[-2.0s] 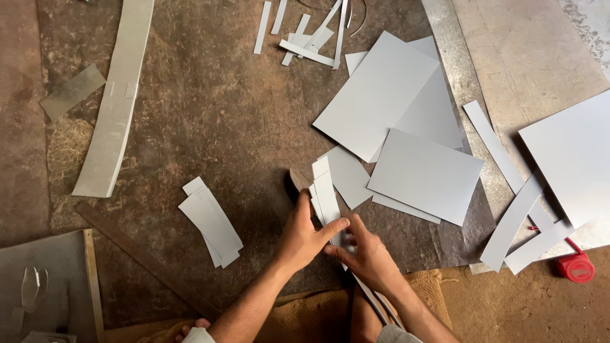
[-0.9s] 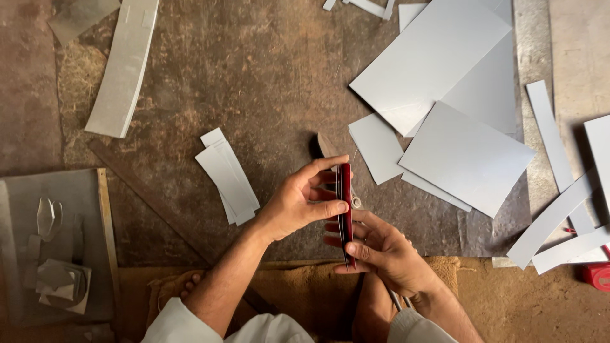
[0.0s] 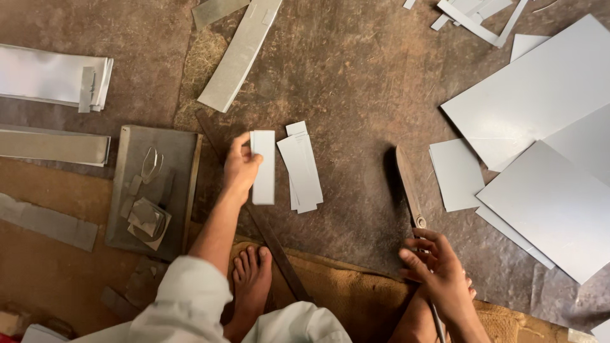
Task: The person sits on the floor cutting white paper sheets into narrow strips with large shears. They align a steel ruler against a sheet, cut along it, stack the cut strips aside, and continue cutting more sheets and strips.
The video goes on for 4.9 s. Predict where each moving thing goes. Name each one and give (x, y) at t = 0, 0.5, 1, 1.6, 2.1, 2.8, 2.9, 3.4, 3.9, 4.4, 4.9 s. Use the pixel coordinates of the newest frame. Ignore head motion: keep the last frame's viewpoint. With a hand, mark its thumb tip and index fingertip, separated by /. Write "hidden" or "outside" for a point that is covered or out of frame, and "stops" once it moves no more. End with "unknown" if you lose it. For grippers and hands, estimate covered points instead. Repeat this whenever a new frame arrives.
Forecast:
stack of white strips with red backs: (300, 168) (303, 170) (366, 193) (391, 235) (394, 232) (391, 234) (390, 235) (381, 231) (362, 222) (382, 235) (386, 235)
left hand: (262, 158)/(248, 133) (301, 160)/(290, 130) (372, 190)/(363, 163) (396, 236)/(408, 186) (397, 237)/(408, 186) (390, 232)/(398, 185) (390, 231)/(397, 185) (381, 215)/(381, 176) (366, 206)/(369, 169) (384, 225)/(385, 183) (390, 222)/(389, 183)
right hand: (405, 256)/(413, 233) (404, 255)/(408, 240) (350, 232)/(380, 195) (383, 261)/(381, 220) (385, 262)/(379, 227) (387, 262)/(379, 230) (388, 261)/(380, 231) (395, 253)/(393, 221) (397, 254)/(398, 227) (386, 264)/(386, 230) (390, 263)/(390, 228)

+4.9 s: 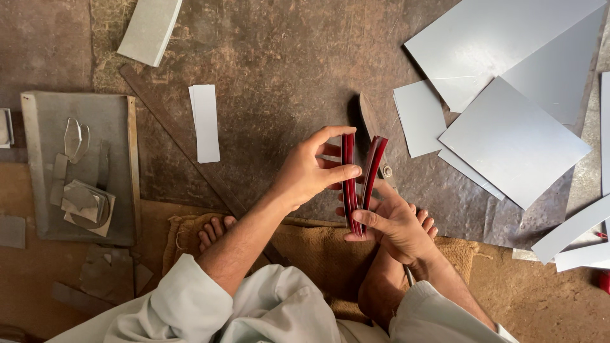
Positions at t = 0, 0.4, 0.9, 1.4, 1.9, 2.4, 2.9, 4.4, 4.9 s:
stack of white strips with red backs: (355, 186) (384, 181) (379, 179) (362, 187) (368, 192) (355, 187) (356, 189) hidden hidden
white template strip: hidden hidden hidden hidden hidden hidden hidden (257, 109) (365, 146)
white rectangular sheet: (514, 142) (514, 142) (514, 142) (514, 142) (514, 142) (514, 142) (514, 142) (514, 142) (528, 149)
left hand: (357, 172)/(354, 132) (325, 150)/(320, 112) (210, 115)/(185, 83) (363, 184)/(362, 124) (370, 186)/(377, 135) (352, 163)/(353, 138) (355, 163)/(346, 145) (253, 120)/(230, 93) (354, 153)/(346, 106)
right hand: (360, 213)/(357, 178) (370, 203)/(368, 178) (369, 204)/(366, 179) (354, 215)/(352, 182) (364, 216)/(354, 184) (364, 209)/(372, 185) (367, 198)/(369, 197) (465, 168)/(528, 102) (521, 128)/(553, 111)

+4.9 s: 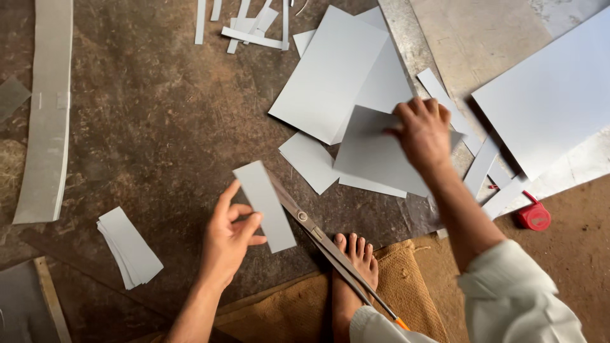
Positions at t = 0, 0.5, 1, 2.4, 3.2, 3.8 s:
white template strip: (265, 207) (300, 253) (293, 258) (255, 163) (259, 162) (260, 164)
white rectangular sheet: (393, 151) (345, 252) (338, 249) (288, 138) (290, 137) (292, 142)
large metal shears: (302, 216) (302, 216) (302, 216) (318, 215) (317, 216) (310, 216)
left hand: (256, 217)/(235, 182) (289, 257)/(282, 219) (290, 266)/(271, 225) (249, 173)/(226, 147) (253, 169)/(230, 143) (256, 172)/(233, 144)
right hand: (381, 136)/(395, 115) (322, 219)/(320, 206) (311, 307)/(296, 254) (346, 248)/(348, 239) (343, 247)/(345, 240) (340, 251)/(341, 235)

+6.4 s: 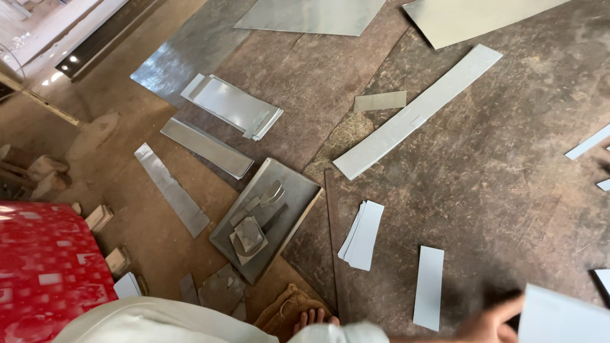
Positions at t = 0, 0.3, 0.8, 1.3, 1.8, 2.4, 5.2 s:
white template strip: (541, 319) (514, 234) (540, 311) (536, 311) (539, 325) outside (484, 251)
white rectangular sheet: (572, 319) (569, 233) (607, 325) (598, 324) (599, 337) outside (514, 245)
left hand: (478, 319)/(476, 273) (508, 238)/(502, 191) (528, 311)/(526, 267) (524, 309)/(520, 267) (524, 323)/(520, 277) outside/(513, 312) (473, 248)/(455, 210)

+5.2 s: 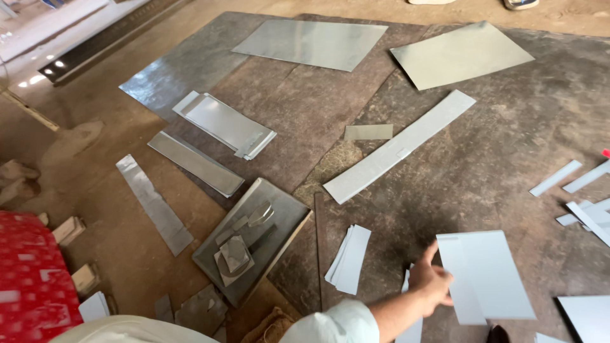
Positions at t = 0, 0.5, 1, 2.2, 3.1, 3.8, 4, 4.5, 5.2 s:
white template strip: (461, 281) (482, 327) (481, 341) (415, 315) outside (488, 313) (492, 334) (488, 335) outside
white rectangular sheet: (488, 276) (521, 332) outside outside outside (518, 316) (525, 336) (524, 337) outside
left hand: (451, 278)/(435, 241) (476, 323)/(471, 284) (474, 335)/(469, 296) (414, 313)/(411, 299) outside (480, 308)/(477, 273) (483, 330)/(479, 294) (481, 331)/(477, 295) outside/(488, 336)

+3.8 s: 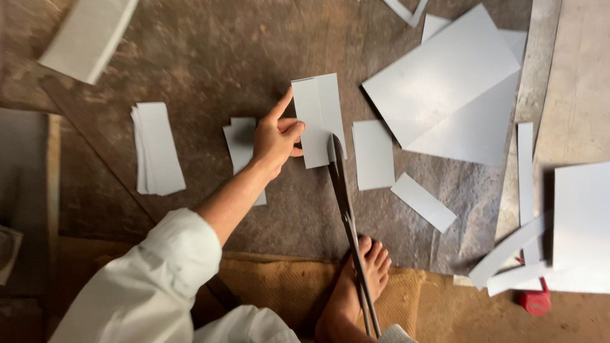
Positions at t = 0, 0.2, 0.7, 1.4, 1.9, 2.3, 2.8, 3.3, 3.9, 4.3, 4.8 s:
stack of white strips with red backs: (157, 149) (157, 149) (157, 149) (157, 149) (157, 149) (157, 149) (162, 143) (234, 164) (322, 218) (346, 219) (375, 249)
white template strip: (311, 124) (318, 140) (317, 142) (334, 178) (256, 171) (261, 177) hidden hidden hidden hidden hidden
white rectangular sheet: (328, 117) (337, 133) (335, 136) (355, 172) (353, 181) stops
small pile of white strips: (243, 155) (243, 155) (243, 155) (243, 155) (243, 155) (254, 177) hidden hidden hidden hidden hidden
left hand: (302, 124)/(291, 89) (310, 143)/(299, 109) (309, 144)/(298, 111) (328, 179)/(315, 145) (252, 159)/(223, 103) (252, 163)/(236, 129) (177, 133)/(100, 100) (251, 156)/(235, 145) (328, 225)/(341, 182) (352, 241)/(351, 178) outside/(388, 269)
right hand: (364, 245)/(373, 242) (363, 257)/(366, 249) (363, 253)/(366, 247) (364, 255)/(369, 244) (360, 252)/(367, 242) (360, 255)/(366, 243) (360, 254)/(362, 249) (319, 247)/(333, 220) (315, 259)/(322, 213) (341, 270)/(328, 220) (367, 326)/(341, 258)

